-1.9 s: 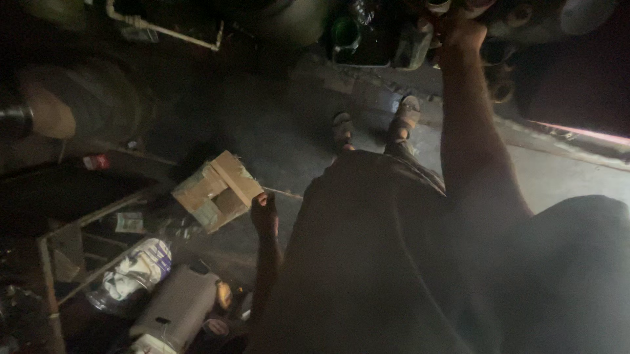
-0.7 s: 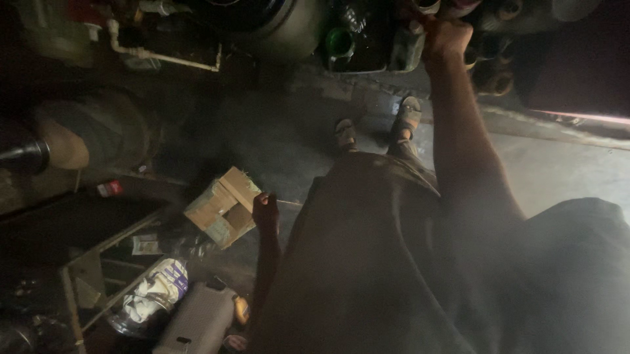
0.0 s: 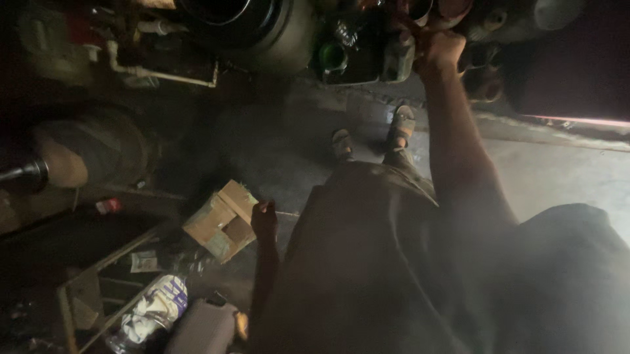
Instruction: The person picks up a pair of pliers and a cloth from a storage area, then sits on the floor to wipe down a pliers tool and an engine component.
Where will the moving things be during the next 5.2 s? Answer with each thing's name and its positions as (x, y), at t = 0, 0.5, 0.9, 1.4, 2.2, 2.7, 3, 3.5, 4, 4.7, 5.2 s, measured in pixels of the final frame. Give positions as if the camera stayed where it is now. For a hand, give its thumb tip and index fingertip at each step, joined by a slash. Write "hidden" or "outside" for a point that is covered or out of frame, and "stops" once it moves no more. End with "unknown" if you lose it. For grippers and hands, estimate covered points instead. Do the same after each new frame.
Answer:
red-handled pliers: (402, 20) (395, 9) outside (409, 15) (406, 10) (402, 7) outside outside outside outside outside
left hand: (273, 199)/(266, 199) (277, 192)/(273, 192) (291, 189)/(287, 182) (302, 123)/(299, 115) (308, 190)/(311, 179) (304, 178)/(306, 172) (300, 184)/(305, 175) (290, 191)/(293, 182) (276, 190)/(272, 192) (275, 177)/(278, 169) (274, 174)/(272, 174)
right hand: (415, 44)/(417, 33) (424, 40)/(429, 41) (431, 34)/(439, 35) (442, 34)/(422, 15) (447, 31)/(449, 29) (446, 12)/(445, 16) (444, 14)/(439, 18) (420, 19)/(424, 23) (422, 15)/(423, 12) (430, 32)/(424, 36) (440, 34)/(430, 31)

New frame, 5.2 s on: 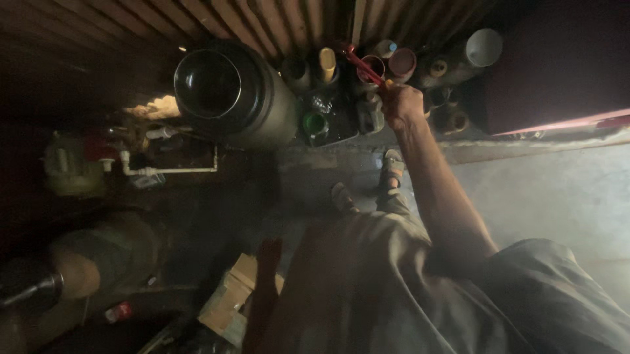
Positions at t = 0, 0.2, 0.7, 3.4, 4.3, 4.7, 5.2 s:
red-handled pliers: (358, 62) (355, 59) (348, 59) (335, 65) (332, 78) (339, 91) (350, 78)
left hand: (284, 228)/(283, 228) (284, 235)/(280, 242) (286, 225)/(280, 231) (344, 100)/(346, 108) (345, 123)/(345, 128) (348, 109)/(349, 110) (344, 129)/(344, 132)
right hand: (395, 85)/(386, 84) (393, 85)/(386, 83) (383, 85)/(380, 86) (361, 45)/(361, 33) (357, 66)/(357, 55) (355, 106)/(355, 88) (363, 64)/(366, 59)

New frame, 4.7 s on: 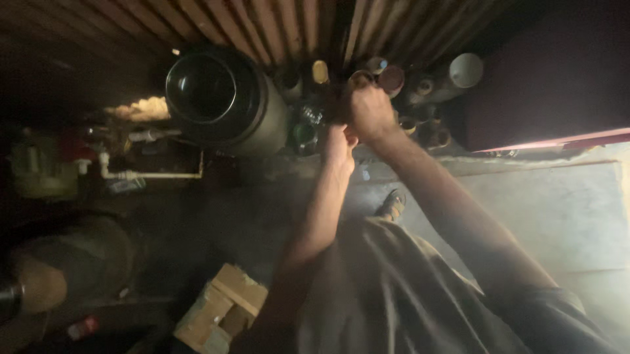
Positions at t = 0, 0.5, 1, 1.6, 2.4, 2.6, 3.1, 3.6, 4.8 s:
red-handled pliers: (340, 102) (351, 90) (348, 86) (350, 98) (383, 109) (426, 122) (568, 189) outside outside
left hand: (347, 120)/(347, 120) (341, 139)/(342, 141) (343, 120)/(349, 117) (336, 131)/(342, 135) (366, 149)/(361, 147) (399, 168)/(392, 163) (578, 212)/(568, 204) outside outside
right hand: (355, 117)/(356, 100) (366, 77)/(369, 73) (350, 113)/(349, 111) (371, 78)/(376, 78) (408, 136)/(406, 134) (457, 150)/(454, 147) (553, 209)/(547, 196) outside outside

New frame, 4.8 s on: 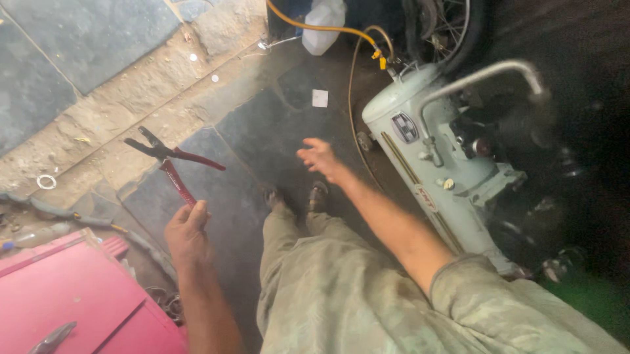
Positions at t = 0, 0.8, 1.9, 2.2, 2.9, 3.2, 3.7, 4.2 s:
red-handled pliers: (170, 160) (207, 81) (186, 66) (89, 78) outside outside outside outside
left hand: (202, 205)/(203, 203) (230, 102)/(227, 101) (210, 91)/(215, 96) (132, 114)/(135, 115) (13, 94)/(22, 96) outside outside outside
right hand: (299, 152)/(304, 141) (369, 15)/(362, 13) unknown

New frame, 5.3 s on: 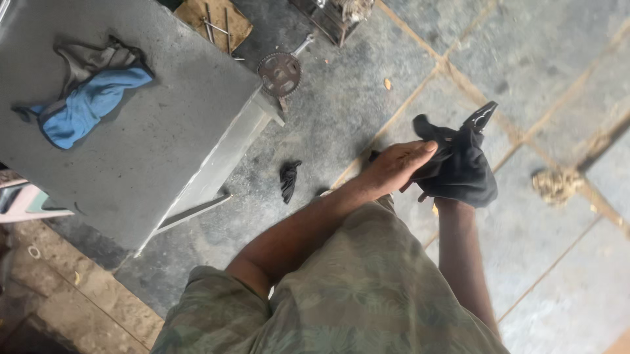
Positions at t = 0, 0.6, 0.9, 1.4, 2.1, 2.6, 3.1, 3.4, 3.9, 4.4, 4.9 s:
red-handled pliers: (461, 143) outside outside outside outside outside outside outside outside outside outside
dark grey cloth: (456, 167) outside outside outside outside outside outside outside outside outside outside
left hand: (434, 147)/(435, 162) outside outside outside outside outside outside outside outside outside outside
right hand: (468, 139)/(451, 132) outside outside outside outside outside outside outside outside outside outside

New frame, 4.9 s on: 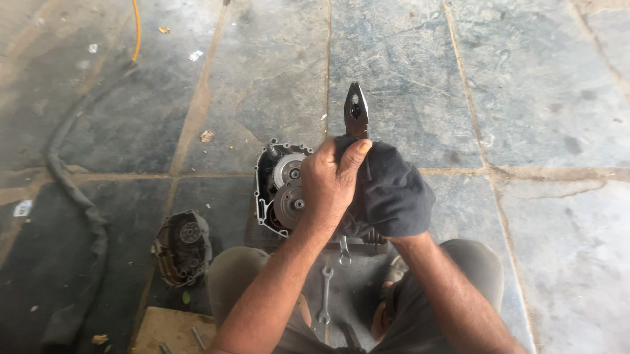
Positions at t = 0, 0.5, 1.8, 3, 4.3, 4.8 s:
red-handled pliers: (357, 133) (392, 133) (367, 126) (378, 130) (371, 135) (367, 126)
dark grey cloth: (388, 191) (415, 184) (398, 191) (420, 196) (382, 201) (402, 189)
left hand: (365, 145)/(354, 153) (371, 171)/(362, 173) (371, 160)/(366, 152) (363, 162)/(352, 165) (363, 157)/(356, 156) (344, 160)/(341, 160)
right hand: (358, 171)/(371, 156) (406, 161)/(405, 146) (382, 173)/(385, 156) (397, 174)/(398, 163) (381, 168)/(395, 157) (402, 165)/(401, 161)

